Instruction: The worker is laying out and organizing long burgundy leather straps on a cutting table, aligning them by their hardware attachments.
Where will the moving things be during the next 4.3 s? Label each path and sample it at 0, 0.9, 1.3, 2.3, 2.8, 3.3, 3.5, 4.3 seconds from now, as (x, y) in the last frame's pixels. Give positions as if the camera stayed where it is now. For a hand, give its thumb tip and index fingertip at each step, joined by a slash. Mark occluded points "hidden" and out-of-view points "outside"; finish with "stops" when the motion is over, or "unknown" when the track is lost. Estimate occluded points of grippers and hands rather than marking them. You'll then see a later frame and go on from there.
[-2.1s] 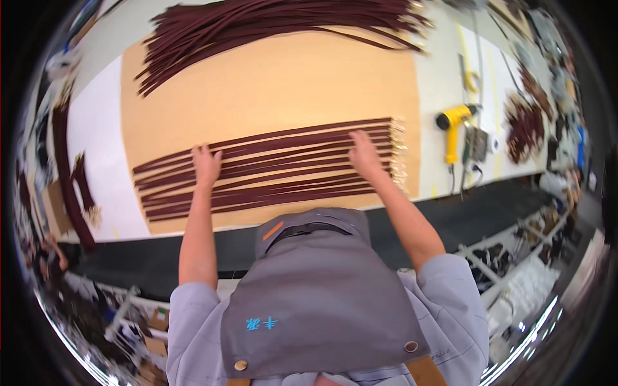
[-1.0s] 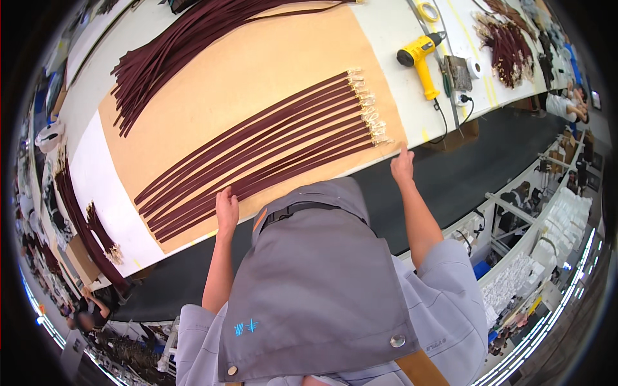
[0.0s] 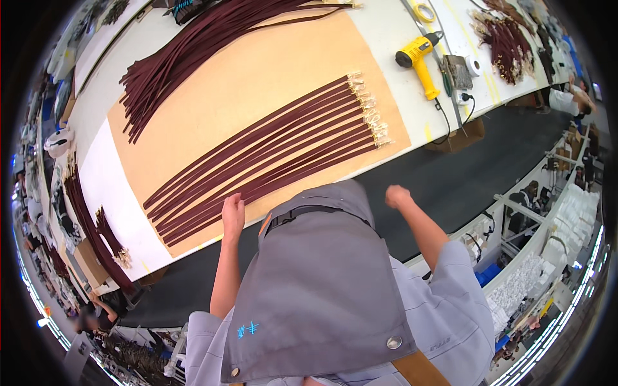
burgundy leather strap with gold clasp: hidden (201, 63) (212, 55) (184, 118) (221, 140) (209, 144) (205, 144) (237, 125)
left hand: (241, 200)/(239, 195) (247, 202)/(246, 198) (247, 189)/(248, 185) (108, 156)/(115, 148) (119, 209)/(121, 202) (143, 192)/(146, 192) (154, 182)/(157, 184) (179, 181)/(168, 182)
right hand: (391, 199)/(392, 196) (341, 68)/(339, 60) (314, 22)/(309, 14) (309, 82)/(325, 86) (346, 83)/(348, 88) (340, 71)/(348, 74) (348, 69)/(353, 71) (351, 72)/(351, 70)

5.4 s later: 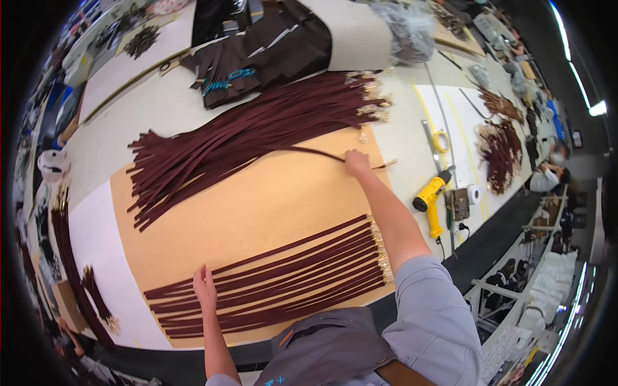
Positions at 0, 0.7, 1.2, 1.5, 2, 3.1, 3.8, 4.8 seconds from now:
burgundy leather strap with gold clasp: (259, 154) (267, 275) (258, 301) (272, 307) (256, 277) (235, 256) (260, 251) (260, 251)
left hand: (208, 272)/(204, 266) (210, 255)/(216, 243) (134, 328)/(140, 317) (142, 330)/(147, 323) (138, 299)/(141, 299) (188, 271)/(177, 269) (213, 248)/(207, 246) (233, 243)/(227, 246)
right hand: (351, 162)/(350, 158) (358, 288)/(360, 294) (389, 277)/(390, 277) (403, 277)/(404, 278) (383, 237)/(383, 235) (370, 205)/(372, 202) (351, 175)/(352, 165) (329, 184)/(329, 186)

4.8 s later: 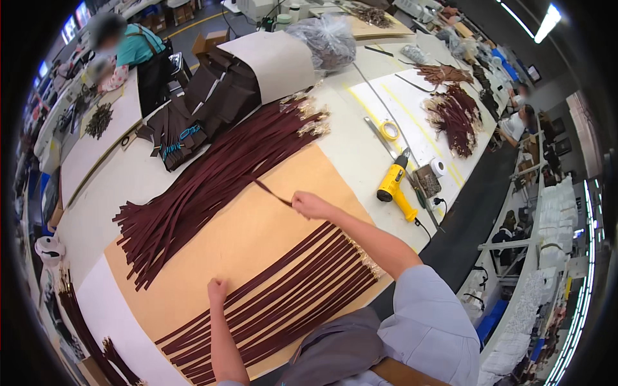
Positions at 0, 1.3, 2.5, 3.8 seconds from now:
burgundy leather strap with gold clasp: (241, 177) (279, 245) (296, 242) (272, 332)
left hand: (231, 278)/(226, 281) (345, 349)/(326, 348) (338, 321)/(337, 307) (126, 355)/(133, 350)
right hand: (298, 201)/(299, 203) (346, 306)/(348, 308) (342, 301)/(338, 303) (385, 290)/(388, 289)

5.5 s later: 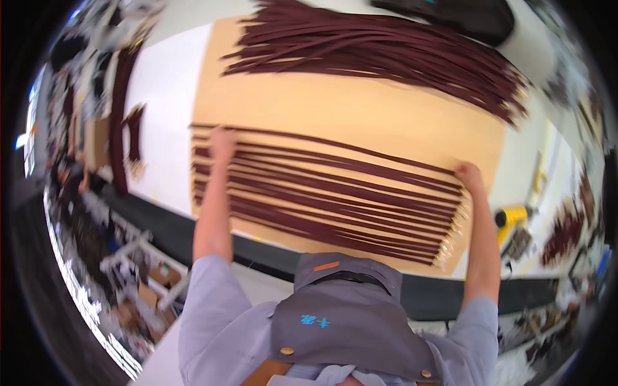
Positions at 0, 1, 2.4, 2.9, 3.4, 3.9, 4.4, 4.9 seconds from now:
burgundy leather strap with gold clasp: hidden hidden (351, 104) (348, 202) (365, 184) (351, 155) (328, 135) (343, 140)
left hand: (237, 127)/(234, 124) (282, 134)/(277, 127) (411, 166)/(419, 170) (200, 129)/(220, 128) (166, 119)/(177, 109) (207, 119)/(208, 119) (254, 129)/(246, 119) (251, 132)/(250, 127)
right hand: (462, 178)/(463, 177) (462, 145)/(464, 139) (423, 199)/(426, 199) (459, 249)/(454, 253) (469, 234)/(468, 234) (475, 197)/(475, 194) (471, 171)/(471, 169) (466, 169)/(469, 167)

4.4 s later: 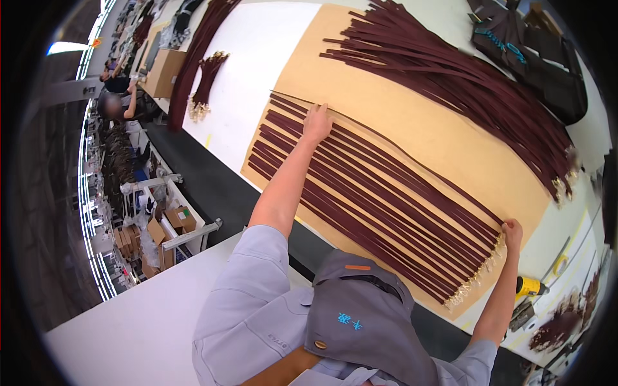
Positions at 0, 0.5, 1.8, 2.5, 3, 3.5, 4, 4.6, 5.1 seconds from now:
burgundy leather strap with gold clasp: (391, 145) (403, 154) stops
burgundy leather strap with gold clasp: hidden hidden hidden (448, 111) (458, 113) (458, 116) (436, 172) (439, 192) (427, 233)
left hand: (322, 116)/(317, 103) (318, 117)/(318, 112) (325, 119)/(316, 107) (387, 157)/(386, 150) (405, 204)/(407, 202) (421, 199)/(421, 196) (439, 185)/(439, 185) (350, 103)/(366, 111) (273, 85)/(290, 92)
right hand: (504, 221)/(504, 220) (501, 218)/(503, 217) (501, 220)/(504, 217) (504, 144)/(503, 138) (487, 137)/(487, 131) (496, 147)/(496, 140) (454, 192)/(452, 186) (474, 250)/(470, 249) (472, 298)/(468, 298)

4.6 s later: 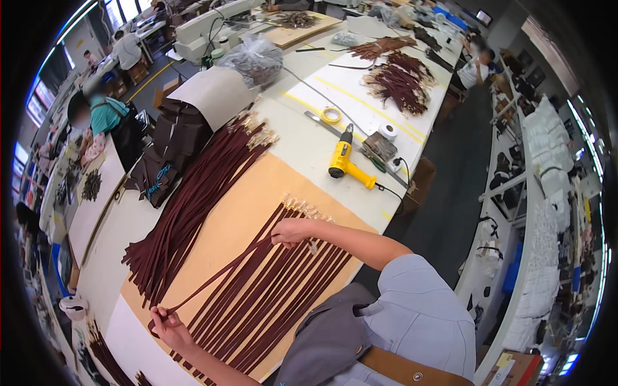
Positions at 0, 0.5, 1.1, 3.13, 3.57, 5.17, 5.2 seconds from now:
burgundy leather strap with gold clasp: (220, 274) (236, 290) (230, 298) (225, 277) (216, 275) stops
left hand: (151, 312)/(156, 307) (135, 337)/(139, 333) (132, 355)/(133, 348) (191, 318)/(184, 317) (204, 279)/(199, 276) (119, 322)/(120, 314) (117, 331)/(118, 323)
right hand: (277, 241)/(282, 243) (322, 236)/(327, 238) (334, 227)/(328, 223) (279, 191)/(278, 187) (237, 200)/(235, 199) (267, 209)/(275, 209) (268, 209)/(277, 209)

